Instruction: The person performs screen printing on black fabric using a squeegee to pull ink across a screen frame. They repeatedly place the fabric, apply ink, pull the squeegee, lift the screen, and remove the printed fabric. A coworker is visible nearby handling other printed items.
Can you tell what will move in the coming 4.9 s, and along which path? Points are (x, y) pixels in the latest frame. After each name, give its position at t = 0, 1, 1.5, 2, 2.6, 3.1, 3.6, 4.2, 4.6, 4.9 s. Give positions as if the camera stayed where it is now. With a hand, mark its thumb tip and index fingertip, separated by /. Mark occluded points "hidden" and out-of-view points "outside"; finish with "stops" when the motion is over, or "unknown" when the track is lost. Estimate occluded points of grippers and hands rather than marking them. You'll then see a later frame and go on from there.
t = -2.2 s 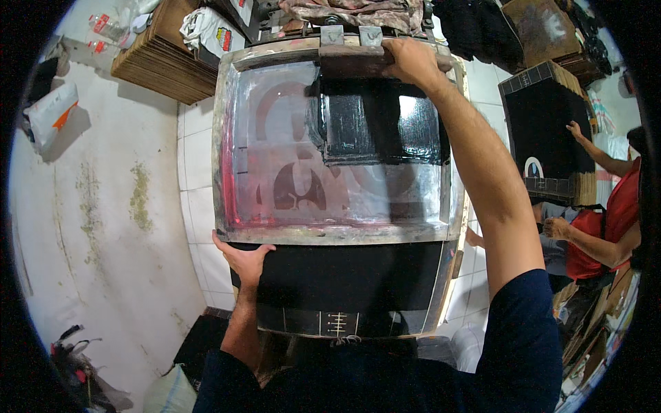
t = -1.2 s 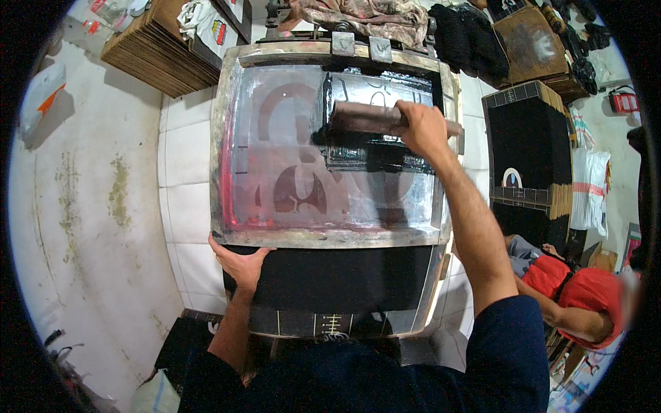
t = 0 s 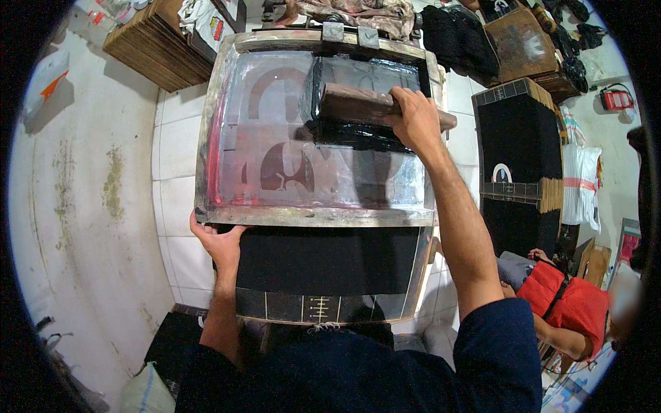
wooden squeegee: (386, 108) (394, 31) stops
wooden screen printing frame: (319, 129) (335, 112) (387, 48) (430, 3) outside (282, 19) (241, 26) (211, 40) (222, 32) (220, 29)
board with black fabric: (178, 339) (178, 339) (178, 339) (178, 339) (178, 339) (149, 219) (106, 253) (255, 194) (270, 187) (273, 182)
left hand: (244, 219)/(196, 207) (191, 211)/(122, 203) (327, 213)/(310, 183) (222, 209)/(214, 199) (258, 286)/(263, 290) (128, 277)/(128, 277) (110, 354)/(112, 346) (194, 246)/(186, 249) (205, 245)/(193, 244) (206, 239)/(188, 234)
right hand: (391, 120)/(391, 101) (439, 179)/(456, 149) unknown

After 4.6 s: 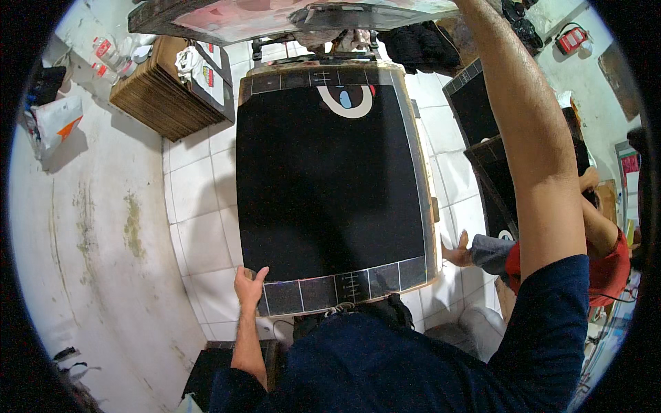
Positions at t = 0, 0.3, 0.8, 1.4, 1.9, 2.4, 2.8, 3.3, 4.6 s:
wooden squeegee: (445, 14) (445, 14) (445, 14) (345, 71) (346, 68) (360, 110) (352, 83) (365, 123) (355, 64)
wooden screen printing frame: (305, 15) (300, 13) (331, 76) (320, 144) (318, 148) (319, 141) (318, 143) (321, 140) (328, 129)
board with black fabric: (330, 186) (331, 183) (345, 202) stops
left hand: (267, 268)/(250, 272) (265, 263)/(240, 264) (194, 193)/(199, 173) (238, 219)/(228, 230) (241, 222)/(226, 229) (247, 218)/(229, 225) (244, 219)/(228, 227) (268, 220)/(231, 213) (261, 210)/(212, 202)
right hand: outside outside (415, 64)/(419, 59) (355, 76)/(354, 51) (351, 73)/(346, 65) (364, 115)/(361, 105) (359, 90)/(354, 79) (370, 127)/(366, 121) (380, 154)/(386, 136)

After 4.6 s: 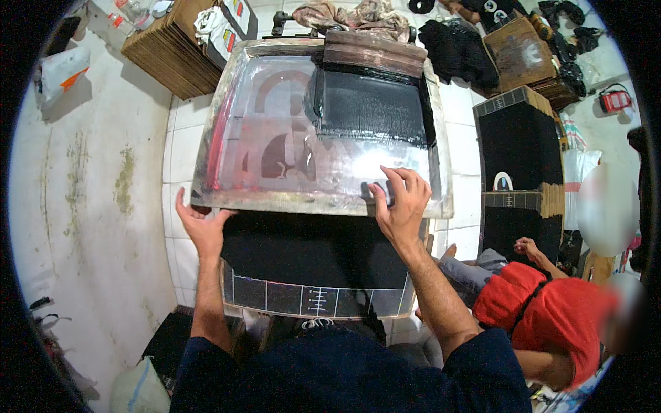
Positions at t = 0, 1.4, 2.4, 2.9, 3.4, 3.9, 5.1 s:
wooden squeegee: (374, 54) (374, 54) (374, 54) (374, 54) (374, 54) (374, 54) (350, 87)
wooden screen printing frame: (323, 127) outside outside (293, 2) outside (303, 108) (312, 137)
board with black fabric: (174, 341) (218, 196) (210, 205) (308, 193) (314, 184) (304, 233) (304, 233)
left hand: (230, 203)/(182, 183) (196, 254)/(196, 253) (149, 288)/(156, 293) (228, 260)/(211, 252) (229, 250)/(208, 243) (154, 171)/(178, 158) (248, 218)/(195, 209)
right hand: (379, 172)/(392, 152) outside outside outside outside (369, 147)/(379, 139) (369, 105)/(364, 90)

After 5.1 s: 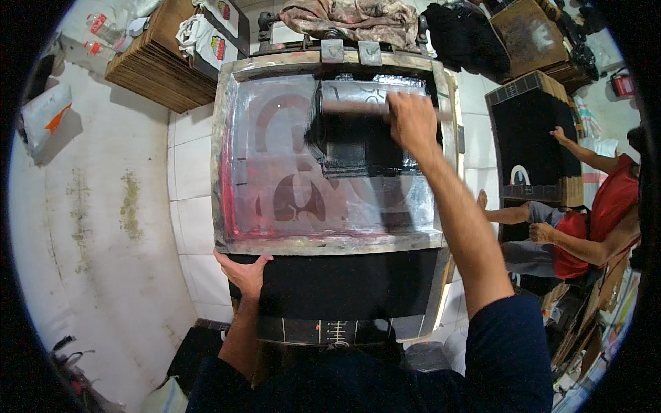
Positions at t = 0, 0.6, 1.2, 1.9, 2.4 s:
wooden squeegee: (384, 112) (383, 86) (395, 161) (379, 78) (400, 86)
wooden screen printing frame: (333, 155) (332, 159) (333, 158) (331, 155) (340, 176)
left hand: (272, 254)/(213, 249) (272, 256)/(213, 248) (255, 247)/(213, 237) (252, 252)/(212, 239) (241, 252)/(186, 237)
right hand: (398, 118)/(392, 102) (393, 97)/(391, 80) (402, 153)/(398, 142) (383, 83)/(377, 57) (388, 237)/(401, 221)

